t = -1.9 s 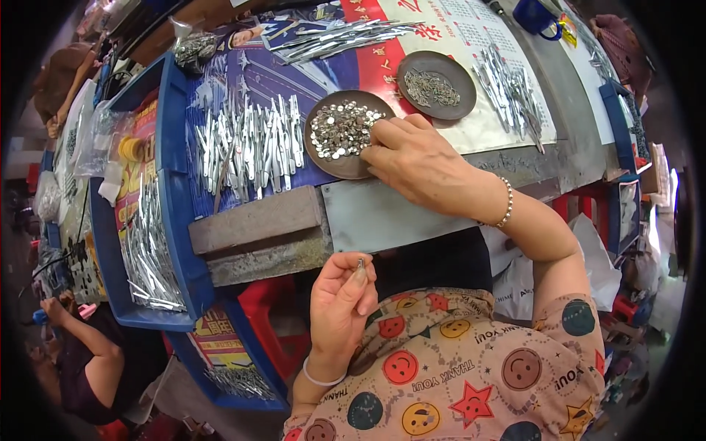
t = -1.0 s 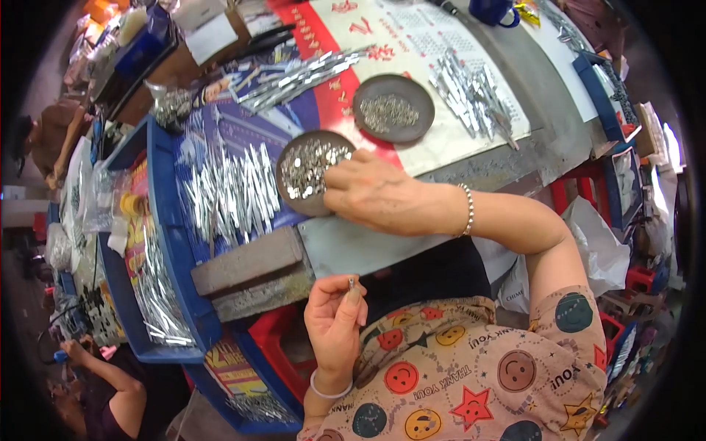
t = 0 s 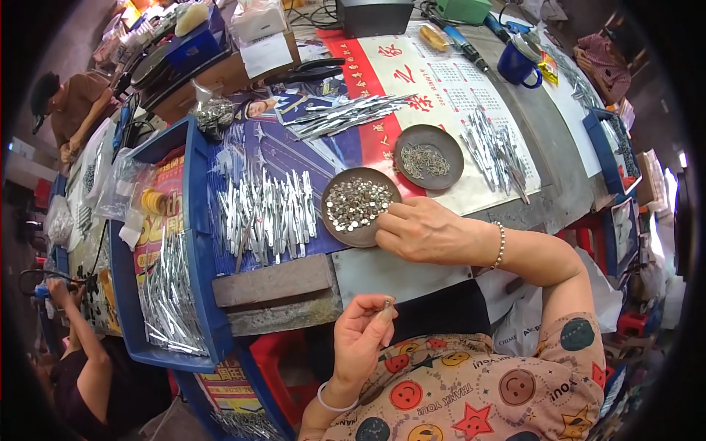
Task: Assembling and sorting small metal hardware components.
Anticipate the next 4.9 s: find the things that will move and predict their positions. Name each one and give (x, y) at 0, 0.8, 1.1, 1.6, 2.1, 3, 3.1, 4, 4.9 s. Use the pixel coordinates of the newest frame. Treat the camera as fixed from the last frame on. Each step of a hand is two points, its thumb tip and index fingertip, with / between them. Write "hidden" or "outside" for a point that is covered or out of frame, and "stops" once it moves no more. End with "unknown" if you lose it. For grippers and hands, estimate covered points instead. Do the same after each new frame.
slim metal sleeve: (388, 302) (387, 299) (387, 300) (375, 299) (414, 310) (445, 294) (434, 296) (434, 319) (447, 319)
right hand: (396, 243)/(400, 238) (371, 141)/(371, 132) (354, 119)/(356, 116) (377, 174)/(386, 167) (450, 302)/(439, 289) (462, 304)/(456, 297) (454, 310)/(448, 303) (460, 308)/(457, 300) (465, 309)/(463, 303)

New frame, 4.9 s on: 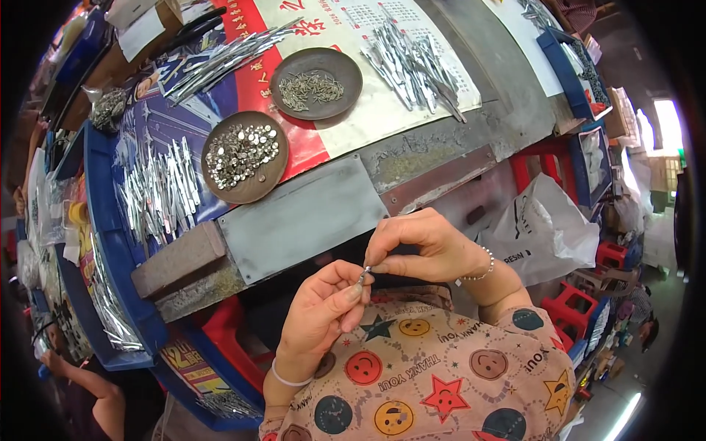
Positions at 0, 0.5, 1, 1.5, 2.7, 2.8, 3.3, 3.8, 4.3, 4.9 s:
slim metal sleeve: (361, 279) (366, 280) (366, 283) (355, 288) (355, 284) (354, 288) (347, 287) (327, 288) (292, 276) (268, 266)
thin flat metal strip: (367, 269) (373, 270) (367, 278) (362, 277) (357, 279) (356, 279) (352, 278) (323, 284) (295, 265) (264, 252)
left hand: (354, 287)/(365, 279) (359, 287)/(369, 280) (361, 288)/(367, 278) (349, 296)/(359, 288) (355, 291)/(356, 279) (357, 294)/(359, 280) (348, 298)/(354, 278) (326, 297)/(325, 283) (290, 291)/(287, 277) (273, 274)/(269, 265)
right hand: (381, 266)/(376, 258) (388, 271)/(383, 265) (394, 273)/(384, 265) (380, 278)/(367, 267) (359, 279)/(380, 273) (354, 282)/(369, 278) (351, 267)/(369, 272) (314, 276)/(336, 278) (289, 192)/(279, 177) (280, 211)/(282, 204)

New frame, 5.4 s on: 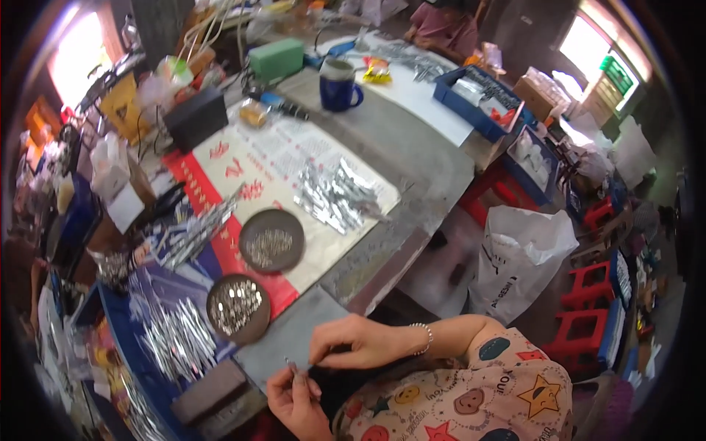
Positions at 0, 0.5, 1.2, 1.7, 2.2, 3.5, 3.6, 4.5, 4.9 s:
slim metal sleeve: (295, 370) (311, 367) (309, 362) (320, 373) (295, 381) (296, 363) (295, 362) (306, 373) (292, 362)
thin flat metal strip: (289, 363) (306, 354) (305, 351) (313, 360) (288, 371) (289, 356) (288, 355) (302, 364) (288, 354)
small round metal button: hidden (332, 360) (313, 368) hidden hidden hidden hidden hidden hidden
left hand: (298, 376)/(291, 370) (315, 377)/(306, 364) (316, 373)/(309, 360) (327, 380)/(318, 371) (307, 387)/(296, 378) (308, 372)/(300, 365) (307, 372)/(300, 365) (316, 380)/(307, 378) (303, 374)/(292, 367)
right hand: (324, 363)/(319, 360) (338, 361)/(334, 354) (324, 370)/(324, 362) (325, 370)/(324, 363) (307, 382)/(300, 374) (309, 370)/(305, 363) (308, 369)/(305, 362) (303, 372)/(310, 374) (295, 369)/(298, 367)

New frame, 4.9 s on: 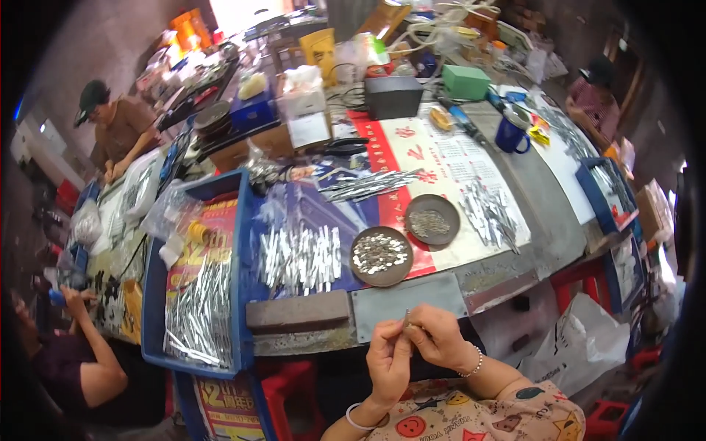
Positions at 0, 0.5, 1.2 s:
slim metal sleeve: (406, 323) (416, 324) (430, 315)
thin flat metal strip: (407, 314) (420, 311) (431, 306)
left hand: (407, 337)/(403, 327) (417, 331)/(418, 324) (432, 327)/(432, 321)
right hand: (407, 329)/(409, 328) (424, 331)/(431, 326) (441, 322)/(443, 322)

